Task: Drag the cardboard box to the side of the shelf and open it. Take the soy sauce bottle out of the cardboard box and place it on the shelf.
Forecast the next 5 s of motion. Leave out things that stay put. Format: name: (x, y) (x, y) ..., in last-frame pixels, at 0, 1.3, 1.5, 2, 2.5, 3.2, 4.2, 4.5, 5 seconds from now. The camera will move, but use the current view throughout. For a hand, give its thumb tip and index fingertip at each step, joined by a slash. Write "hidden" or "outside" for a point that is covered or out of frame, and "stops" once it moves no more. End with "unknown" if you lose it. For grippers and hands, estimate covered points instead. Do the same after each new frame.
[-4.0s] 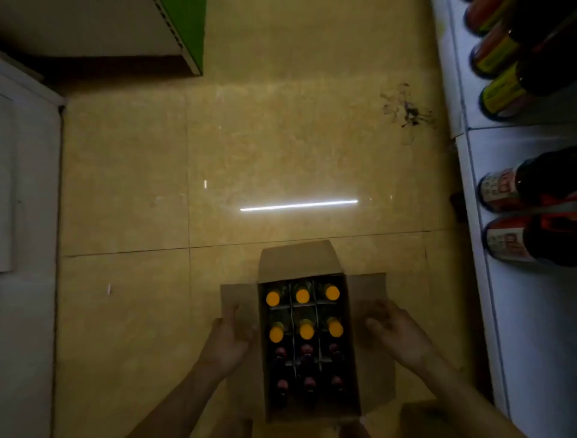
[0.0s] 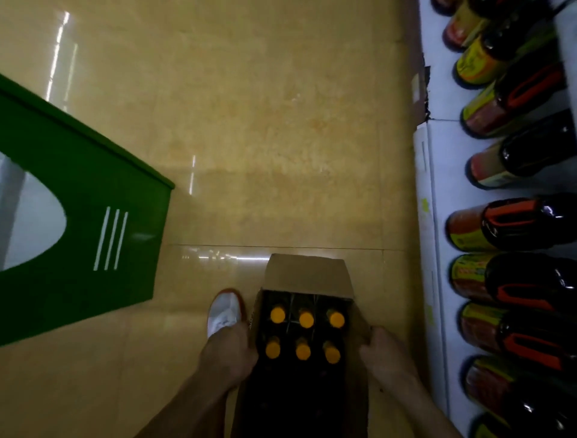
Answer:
open cardboard box of bottles: (301, 361) (306, 199) (301, 183) (304, 182) (306, 194) (303, 192) (301, 204) stops
soy sauce bottle with white label: hidden hidden (325, 208) (328, 213) (332, 232) (331, 234) (331, 235) (328, 238) (342, 224)
soy sauce bottle with white label: hidden hidden hidden (301, 202) (307, 227) (304, 229) hidden hidden (306, 241)
left hand: (249, 337)/(245, 336) (265, 155)/(256, 164) (256, 142)/(250, 146) (235, 172)/(210, 145) (282, 244)/(266, 213) (269, 258)/(262, 220) (318, 239)/(326, 215) (321, 238)/(335, 219) (332, 246)/(345, 221)
right hand: (357, 341)/(360, 350) (359, 150)/(364, 156) (357, 136)/(361, 141) (380, 144)/(381, 144) (358, 249)/(363, 218) (345, 245)/(351, 221) (337, 236)/(327, 226) (326, 238)/(323, 226) (343, 221)/(344, 206)

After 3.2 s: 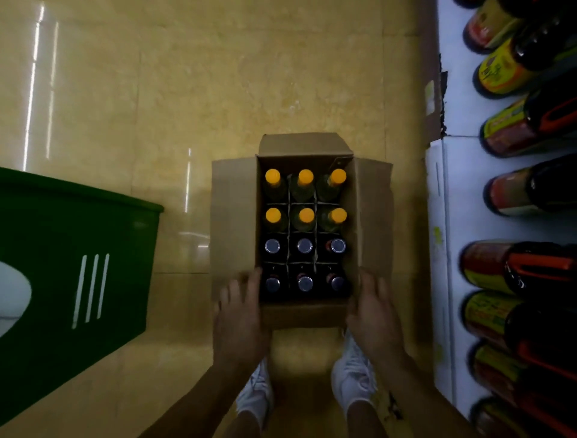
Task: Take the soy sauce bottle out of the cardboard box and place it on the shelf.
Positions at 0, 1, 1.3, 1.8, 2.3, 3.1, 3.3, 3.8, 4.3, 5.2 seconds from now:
soy sauce bottle with white label: (335, 283) (335, 278) (332, 285) (348, 284) (357, 260) (365, 253) (370, 227) (388, 182) hidden hidden
soy sauce bottle with white label: (305, 283) hidden hidden (308, 298) (308, 298) (308, 298) (308, 298) (308, 298) (308, 298) hidden
left hand: (266, 315)/(258, 270) (321, 290)/(330, 260) (324, 286)/(339, 263) (337, 297)/(352, 270) (368, 293)/(355, 247) (364, 297)/(368, 252) (372, 274)/(362, 228) (375, 241)/(365, 199) unknown
right hand: (351, 299)/(358, 269) (342, 280)/(330, 265) (330, 286)/(326, 270) (351, 299)/(352, 276) (365, 276)/(374, 220) (383, 271)/(362, 235) (364, 261)/(366, 214) (381, 220)/(378, 173) unknown

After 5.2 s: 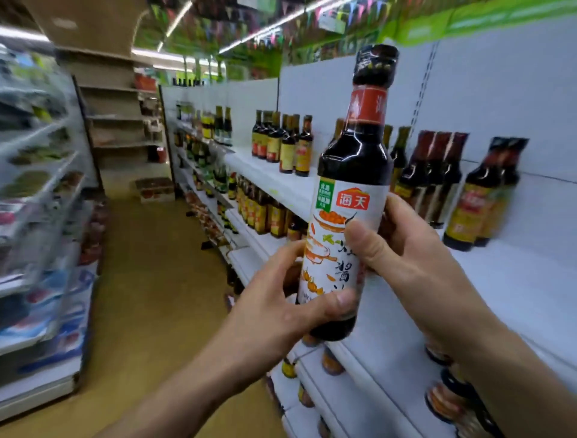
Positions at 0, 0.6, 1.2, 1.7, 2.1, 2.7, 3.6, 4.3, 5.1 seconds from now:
soy sauce bottle with white label: (348, 210) outside outside outside outside outside outside outside hidden
left hand: (350, 296)/(333, 249) outside outside outside outside outside outside outside (422, 293)/(407, 251)
right hand: (354, 229)/(342, 203) outside outside outside outside outside outside outside (447, 306)/(439, 274)

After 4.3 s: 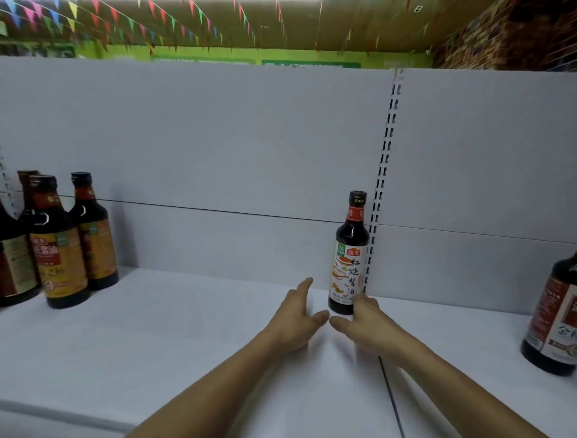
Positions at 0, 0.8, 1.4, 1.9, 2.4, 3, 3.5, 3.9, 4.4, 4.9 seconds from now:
left hand: (327, 310)/(309, 275) outside unknown
right hand: (330, 317)/(347, 294) outside unknown

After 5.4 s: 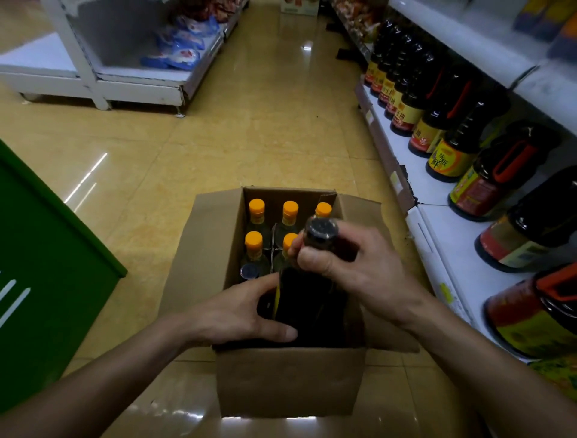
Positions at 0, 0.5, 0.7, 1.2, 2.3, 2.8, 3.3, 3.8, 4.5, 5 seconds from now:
soy sauce bottle with white label: (305, 289) (323, 223) (313, 223) (314, 189) (308, 167) hidden hidden hidden hidden hidden
left hand: (297, 330)/(306, 286) (318, 316)/(312, 259) (331, 306)/(306, 253) (324, 285)/(292, 227) (327, 268)/(303, 230) (405, 19)/(338, 49) unknown
right hand: (305, 253)/(296, 246) (368, 130)/(318, 139) (327, 149)/(307, 133) (290, 212)/(319, 168) (303, 189)/(300, 156) outside unknown

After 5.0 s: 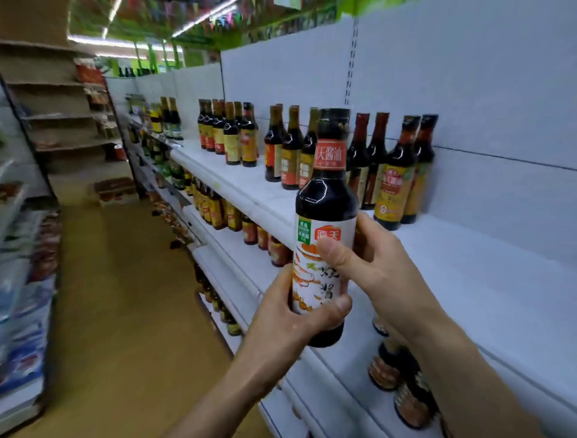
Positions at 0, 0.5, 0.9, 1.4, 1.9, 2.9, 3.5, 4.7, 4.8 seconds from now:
soy sauce bottle with white label: (325, 239) outside outside outside outside outside outside outside outside
left hand: (347, 298)/(331, 269) (574, 354)/(560, 317) outside outside outside outside outside (548, 267)/(533, 243) (483, 272)/(467, 246)
right hand: (322, 243)/(317, 216) outside/(568, 242) outside outside outside outside outside (570, 272)/(566, 246) (498, 272)/(492, 247)

